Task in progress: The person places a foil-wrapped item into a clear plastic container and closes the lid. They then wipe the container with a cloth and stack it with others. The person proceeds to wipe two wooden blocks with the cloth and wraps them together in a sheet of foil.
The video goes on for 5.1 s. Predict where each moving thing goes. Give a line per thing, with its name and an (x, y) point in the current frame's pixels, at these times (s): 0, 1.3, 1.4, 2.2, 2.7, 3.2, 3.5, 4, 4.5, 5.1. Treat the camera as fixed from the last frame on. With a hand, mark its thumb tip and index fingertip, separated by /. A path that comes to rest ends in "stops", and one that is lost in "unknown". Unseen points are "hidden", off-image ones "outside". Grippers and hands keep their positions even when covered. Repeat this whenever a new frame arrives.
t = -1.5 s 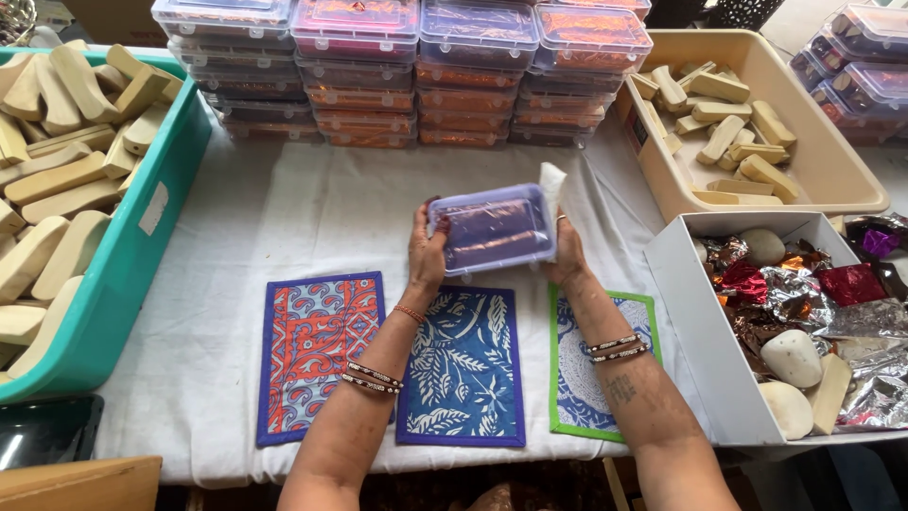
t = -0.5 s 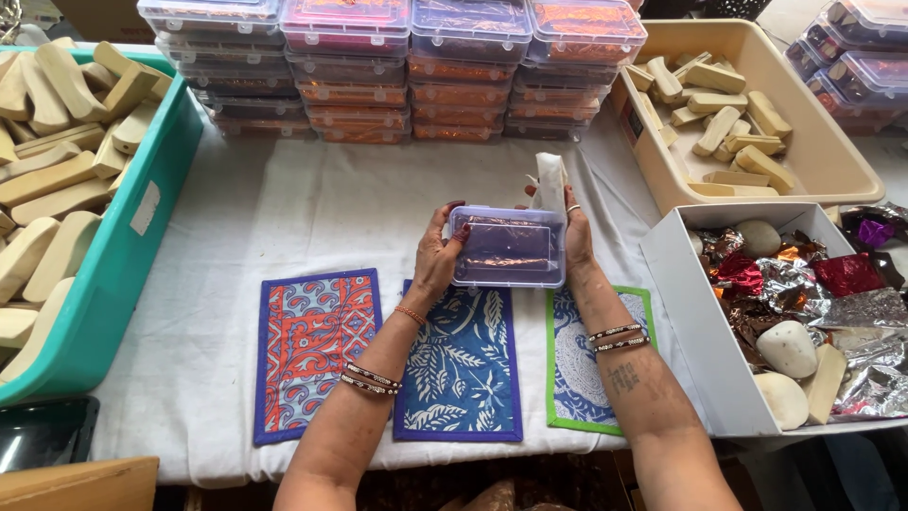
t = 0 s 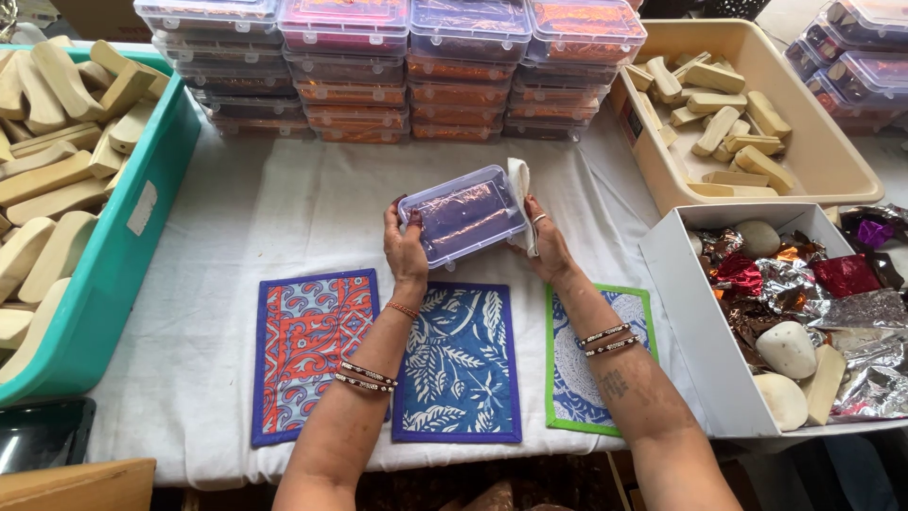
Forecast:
clear plastic lidded container: (461, 217) (509, 236) (505, 234) (435, 190) (469, 199) (500, 230) (489, 210) (484, 219) (499, 230) (469, 207)
white wiping cloth: (521, 196) (558, 176) (560, 174) (492, 220) (540, 188) (557, 179) (442, 236) (522, 194) (555, 184) (532, 198)
left hand: (414, 212)/(407, 197) (481, 250)/(473, 220) (475, 242)/(474, 215) (429, 213)/(398, 201) (423, 212)/(433, 205) (470, 226)/(443, 206) (472, 238)/(423, 199) (462, 224)/(429, 198) (461, 226)/(440, 197) (424, 210)/(407, 188)
right hand: (533, 202)/(512, 193) (570, 197)/(552, 178) (569, 194)/(542, 184) (508, 211)/(472, 216) (527, 202)/(520, 186) (551, 193)/(546, 182) (448, 252)/(464, 209) (529, 201)/(529, 179) (562, 195)/(542, 183) (538, 202)/(518, 188)

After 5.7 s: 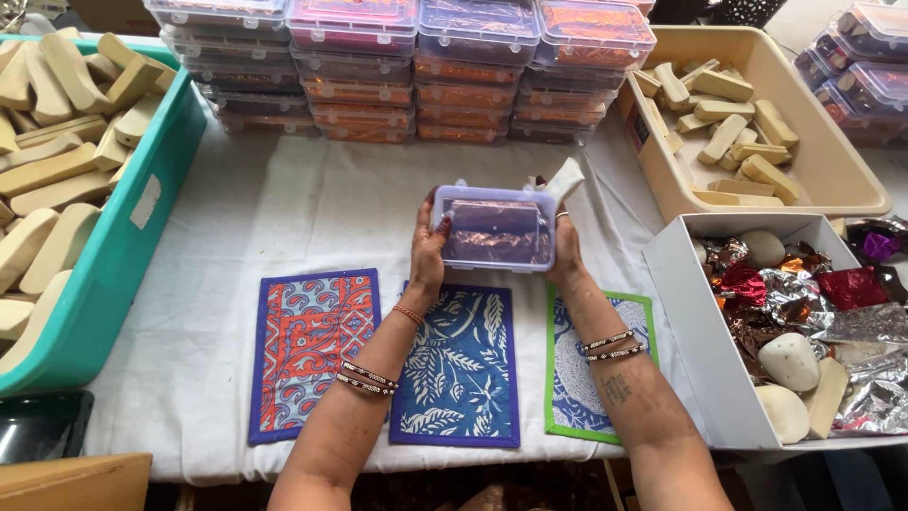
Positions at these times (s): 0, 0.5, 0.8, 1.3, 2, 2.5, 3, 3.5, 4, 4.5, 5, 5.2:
clear plastic lidded container: (494, 229) (487, 210) (512, 235) (470, 199) (487, 209) (501, 233) (492, 215) (488, 220) (483, 208) (489, 207) stops
white wiping cloth: (563, 183) (551, 184) (567, 181) (520, 198) (555, 188) (562, 182) (456, 221) (530, 199) (542, 194) (543, 199) (550, 194) (551, 197)
left hand: (447, 217)/(438, 187) (450, 220)/(424, 195) (485, 246)/(465, 212) (451, 215)/(434, 197) (428, 210)/(440, 208) (461, 223)/(456, 209) (457, 234)/(441, 208) (461, 225)/(443, 205) (451, 219)/(417, 196) (485, 248)/(428, 187) (479, 251)/(420, 194) (475, 249)/(421, 194)
right hand: (554, 200)/(531, 186) (553, 198)/(533, 193) (584, 189)/(545, 185) (534, 206)/(496, 205) (546, 199)/(532, 187) (551, 196)/(547, 190) (463, 242)/(465, 205) (537, 205)/(537, 186) (539, 204)/(531, 193) (540, 203)/(530, 194) (545, 200)/(540, 188) (546, 204)/(543, 186)

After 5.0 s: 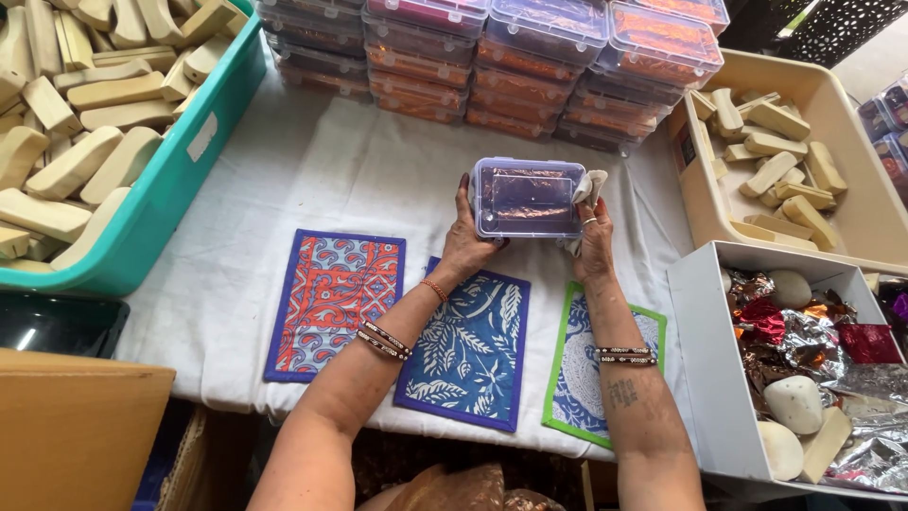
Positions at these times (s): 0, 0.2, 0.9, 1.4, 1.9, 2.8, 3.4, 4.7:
clear plastic lidded container: (528, 199) (529, 199) (527, 203) (525, 190) (516, 191) (412, 72) outside outside
white wiping cloth: (589, 193) (589, 196) (585, 209) (582, 200) (573, 203) (549, 200) (544, 210) (541, 209)
left hand: (509, 238)/(462, 173) (506, 235)/(463, 173) (494, 241)/(462, 176) (467, 205)/(453, 181) (486, 205)/(458, 180) (366, 103)/(347, 92) outside outside
right hand: (582, 198)/(579, 186) (583, 202)/(583, 184) (574, 212)/(577, 186) (577, 204)/(573, 189) (568, 206)/(568, 188) (553, 205)/(543, 198) (549, 211)/(545, 203) (545, 209)/(542, 202)

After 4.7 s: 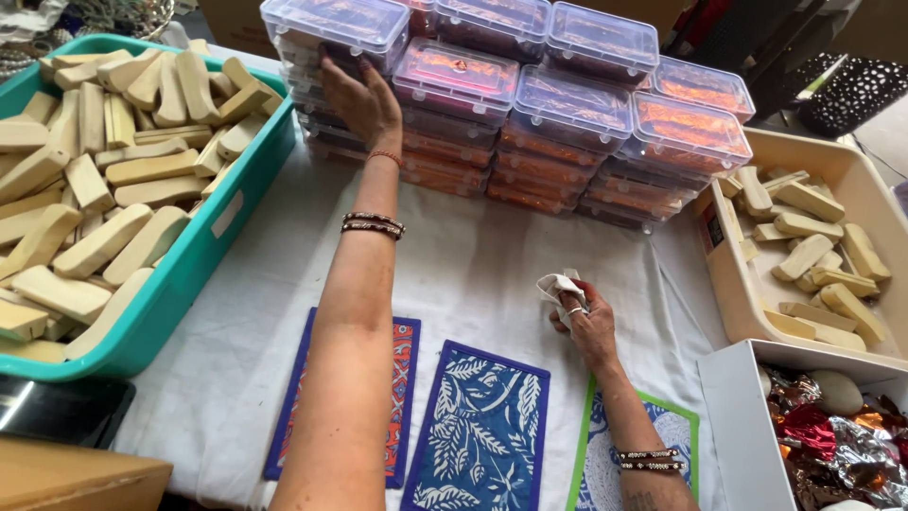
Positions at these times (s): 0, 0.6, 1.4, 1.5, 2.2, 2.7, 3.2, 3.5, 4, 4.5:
clear plastic lidded container: (336, 24) (339, 64) (339, 64) (339, 64) hidden hidden hidden hidden hidden hidden
white wiping cloth: (560, 290) (560, 287) (551, 293) (550, 297) (555, 308) (563, 306) stops
pale wooden block: (146, 243) (146, 243) (146, 243) (146, 243) (146, 243) (146, 243) (146, 243) (146, 243) (146, 243) (163, 227)
pale wooden block: (101, 241) (101, 241) (101, 241) (101, 241) (101, 241) (101, 241) (101, 241) (101, 241) (101, 241) (129, 222)
left hand: (363, 59)/(320, 55) (473, 269)/(469, 232) (484, 359)/(473, 305) (482, 358)/(471, 309) (479, 354)/(468, 313) (478, 351)/(469, 315) (471, 352)/(466, 317) (462, 355)/(461, 320) (227, 203)/(182, 184) (186, 242)/(100, 222)
right hand: (564, 291)/(562, 282) (566, 290)/(564, 278) (556, 297)/(556, 283) (558, 302)/(556, 285) (564, 315)/(565, 293) (570, 313)/(570, 293) stops

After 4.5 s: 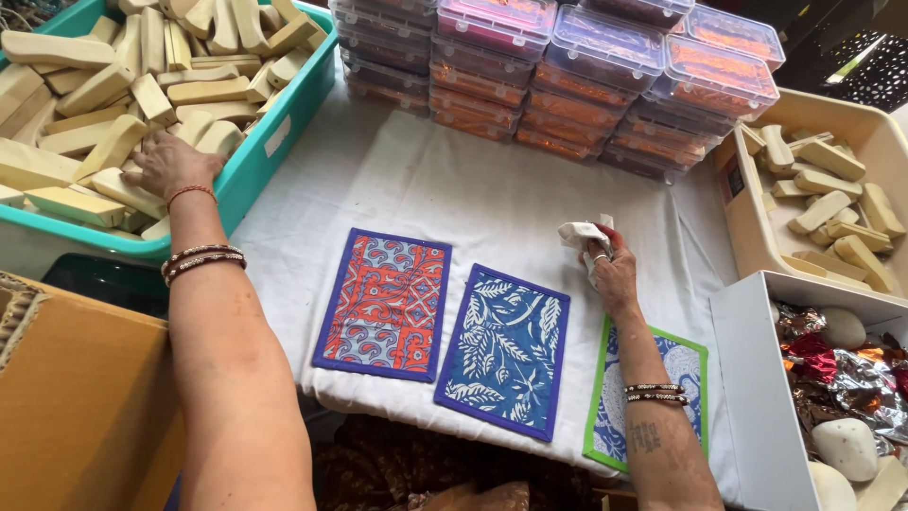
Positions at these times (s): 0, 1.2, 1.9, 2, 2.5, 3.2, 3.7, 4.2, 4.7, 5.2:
pale wooden block: (213, 143) (475, 221) (542, 237) (542, 253) (547, 259) (545, 249) (544, 248) (552, 252) stops
pale wooden block: (184, 133) (479, 201) (545, 221) (547, 232) (541, 237) (540, 231) (544, 228) (543, 221) stops
left hand: (233, 160)/(156, 135) (479, 236)/(466, 190) (542, 254)/(524, 199) (539, 269)/(532, 218) (537, 276)/(523, 225) (545, 270)/(520, 221) (541, 271)/(522, 218) (542, 267)/(540, 232) (544, 272)/(547, 224) (545, 256)/(541, 247)
right hand: (590, 239)/(590, 225) (591, 240)/(590, 225) (592, 239)/(592, 226) (595, 239)/(594, 227) (587, 244)/(596, 221) (585, 240)/(598, 225) (582, 248)/(588, 233) (587, 241)/(595, 223) (600, 250)/(605, 238) (575, 251)/(582, 232)

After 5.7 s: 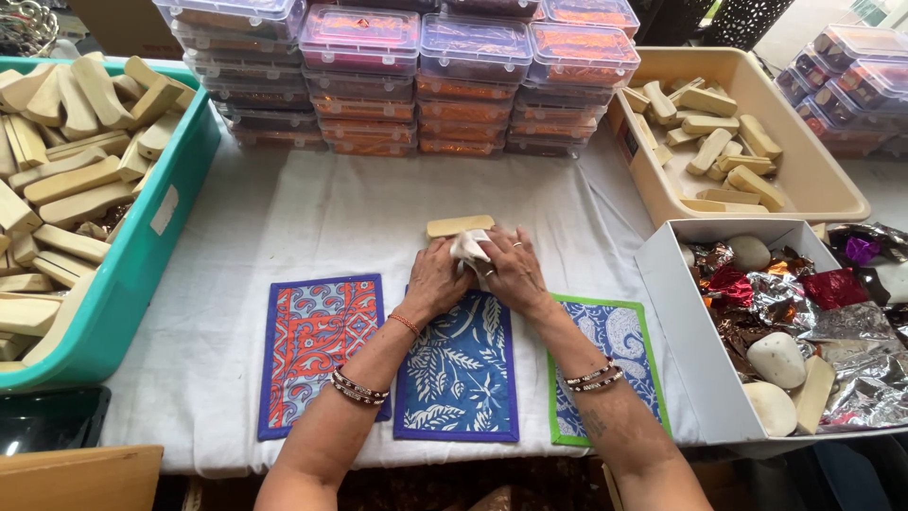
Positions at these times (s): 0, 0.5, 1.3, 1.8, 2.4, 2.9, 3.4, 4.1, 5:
white wiping cloth: (472, 250) (493, 224) (505, 225) (478, 246) (512, 234) (472, 249) (562, 199) (518, 219) (498, 211)
pale wooden block: (467, 265) (475, 263) (476, 263) (443, 238) (402, 206) (409, 214) stops
pale wooden block: (460, 226) (460, 226) (460, 226) (460, 226) (460, 226) (463, 227) (491, 250) (493, 255) (484, 257)
left hand: (472, 269)/(467, 245) (477, 271)/(467, 242) (479, 280)/(461, 256) (466, 266)/(462, 258) (400, 227)/(380, 208) (449, 254)/(442, 215) (466, 262)/(463, 223) (474, 279)/(474, 246) (476, 264)/(467, 251)
right hand: (476, 261)/(476, 240) (508, 244)/(508, 233) (514, 246)/(522, 229) (485, 250)/(489, 237) (526, 241)/(528, 226) (473, 275)/(463, 254) (559, 217)/(561, 200) (517, 233)/(517, 223) (513, 226)/(512, 219)

